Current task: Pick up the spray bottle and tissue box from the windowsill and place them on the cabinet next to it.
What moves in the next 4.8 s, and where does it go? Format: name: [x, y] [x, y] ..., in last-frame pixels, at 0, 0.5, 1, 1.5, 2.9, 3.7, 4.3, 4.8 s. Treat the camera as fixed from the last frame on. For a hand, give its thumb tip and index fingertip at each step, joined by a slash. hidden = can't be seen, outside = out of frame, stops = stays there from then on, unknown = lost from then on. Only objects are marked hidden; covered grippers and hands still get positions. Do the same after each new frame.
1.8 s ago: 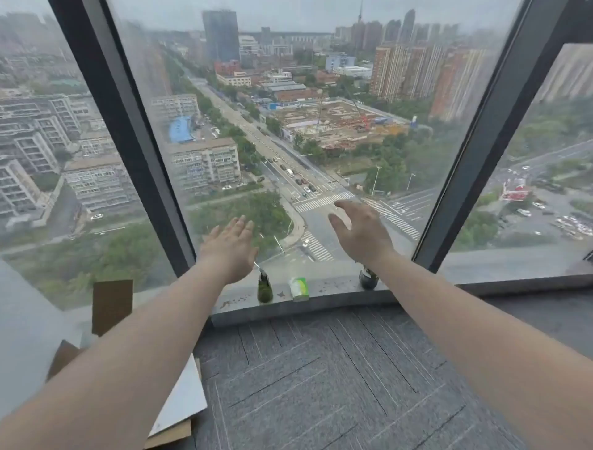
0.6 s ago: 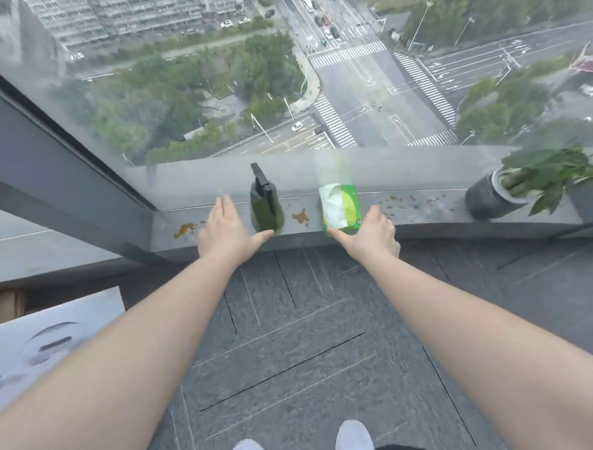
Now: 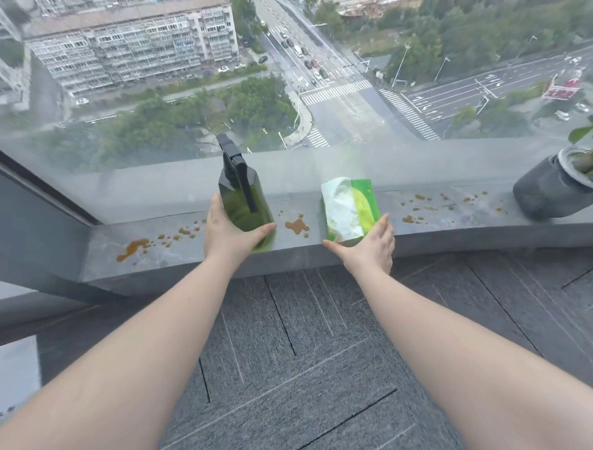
green tissue pack: [350, 210] [360, 213] [513, 5] hidden hidden hidden hidden hidden
left hand: [274, 222]/[222, 196] [263, 213]/[228, 204] unknown
right hand: [325, 239]/[391, 215] [346, 233]/[393, 221] [495, 45]/outside unknown

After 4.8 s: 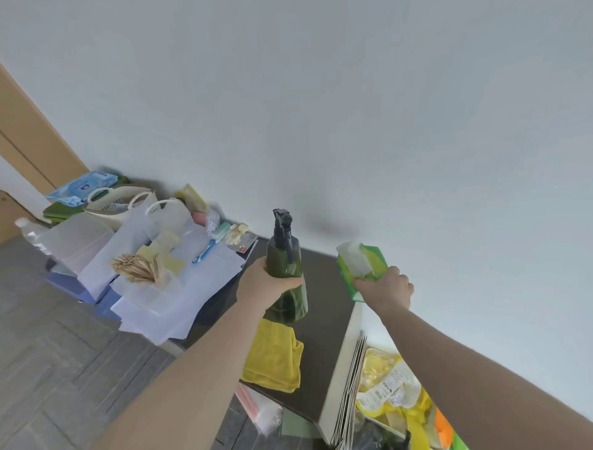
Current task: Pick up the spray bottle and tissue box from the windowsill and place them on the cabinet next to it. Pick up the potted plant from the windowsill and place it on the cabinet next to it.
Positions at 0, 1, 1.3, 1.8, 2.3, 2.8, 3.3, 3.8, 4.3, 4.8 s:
green spray bottle: [284, 272] [285, 238] [285, 239] [284, 240] [284, 240] hidden hidden hidden hidden hidden
green tissue pack: [362, 269] [330, 260] [331, 263] [331, 267] [331, 267] hidden hidden hidden hidden hidden
left hand: [304, 276]/[284, 263] [286, 244]/[283, 231] [285, 247]/[282, 234] [278, 266]/[268, 273] outside unknown
right hand: [359, 279]/[383, 279] [313, 268]/[347, 271] [309, 273]/[349, 275] [328, 296]/[331, 300] outside unknown

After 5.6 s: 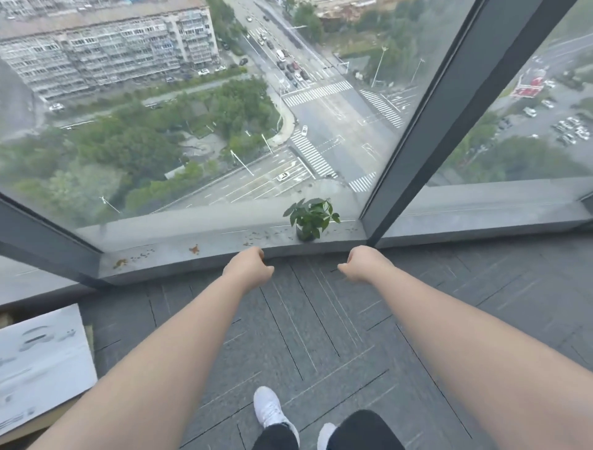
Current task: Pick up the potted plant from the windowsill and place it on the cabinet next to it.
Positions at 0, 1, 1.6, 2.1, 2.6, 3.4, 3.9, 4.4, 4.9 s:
potted plant in gray pot: [309, 222] [309, 222] [308, 222] [303, 207] [291, 108] outside hidden hidden hidden
left hand: [271, 264]/[261, 253] [298, 246]/[283, 231] [305, 236]/[297, 229] [299, 224]/[290, 213] [281, 134]/[266, 114] outside unknown
right hand: [342, 264]/[351, 268] [322, 244]/[329, 235] [310, 236]/[314, 228] [307, 224]/[308, 216] [294, 133]/[299, 122] outside unknown

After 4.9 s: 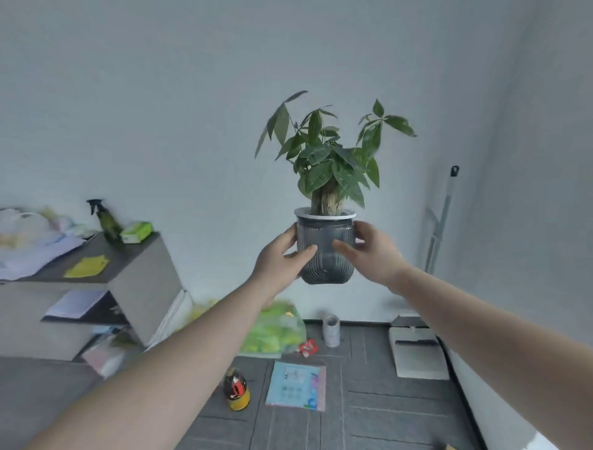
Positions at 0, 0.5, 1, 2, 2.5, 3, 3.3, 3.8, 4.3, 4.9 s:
potted plant in gray pot: [326, 212] [191, 210] [102, 206] [78, 202] [89, 214] [94, 223] [97, 227] stops
left hand: [315, 244]/[311, 219] [189, 238]/[188, 223] [98, 229]/[99, 219] [71, 217]/[74, 211] [78, 228]/[85, 221] [83, 236]/[89, 230] [84, 240]/[90, 234] [79, 243]/[86, 239] [84, 258]/[90, 252] [80, 257]/[85, 255]
right hand: [334, 240]/[340, 232] [203, 229]/[209, 225] [110, 222]/[121, 219] [81, 213]/[90, 212] [84, 224]/[96, 222] [89, 234]/[100, 230] [91, 238]/[102, 235] [95, 243]/[103, 239] [96, 260]/[110, 258] [91, 261]/[102, 259]

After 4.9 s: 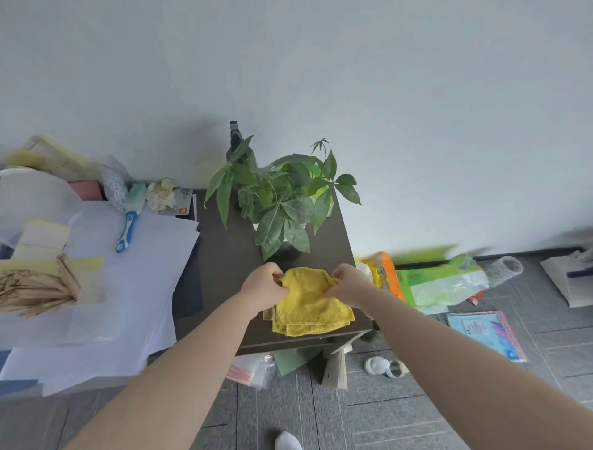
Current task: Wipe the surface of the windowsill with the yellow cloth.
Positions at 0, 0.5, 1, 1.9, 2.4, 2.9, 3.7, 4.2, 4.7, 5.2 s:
yellow cloth: [310, 302] [496, 355] outside outside hidden hidden outside outside outside outside
left hand: [287, 289]/[285, 278] [457, 331]/[454, 323] outside outside unknown
right hand: [322, 296]/[329, 281] [522, 363]/[564, 369] outside unknown

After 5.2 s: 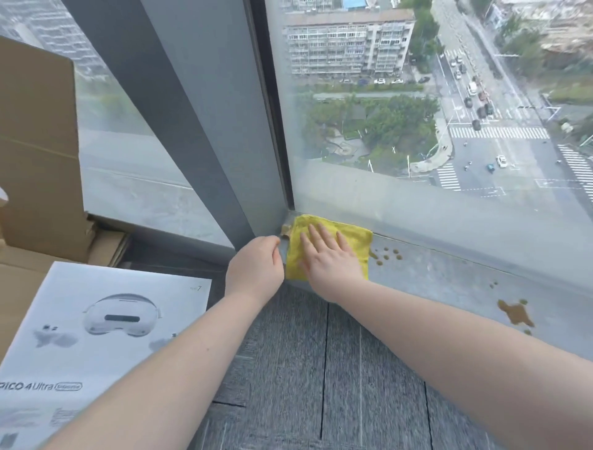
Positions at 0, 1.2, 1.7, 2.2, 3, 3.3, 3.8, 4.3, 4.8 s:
yellow cloth: [330, 250] [404, 276] [461, 288] [465, 289] outside outside outside outside outside
left hand: [271, 246]/[275, 246] [363, 262]/[364, 242] [356, 258]/[367, 237] [370, 262]/[368, 244] [549, 314]/[543, 287] [561, 319]/[550, 288] [563, 322]/[545, 290] outside/[574, 299] outside
right hand: [300, 256]/[302, 229] [367, 268]/[374, 239] [424, 278]/[433, 252] [425, 280]/[433, 251] outside [581, 339]/[578, 298] outside outside outside

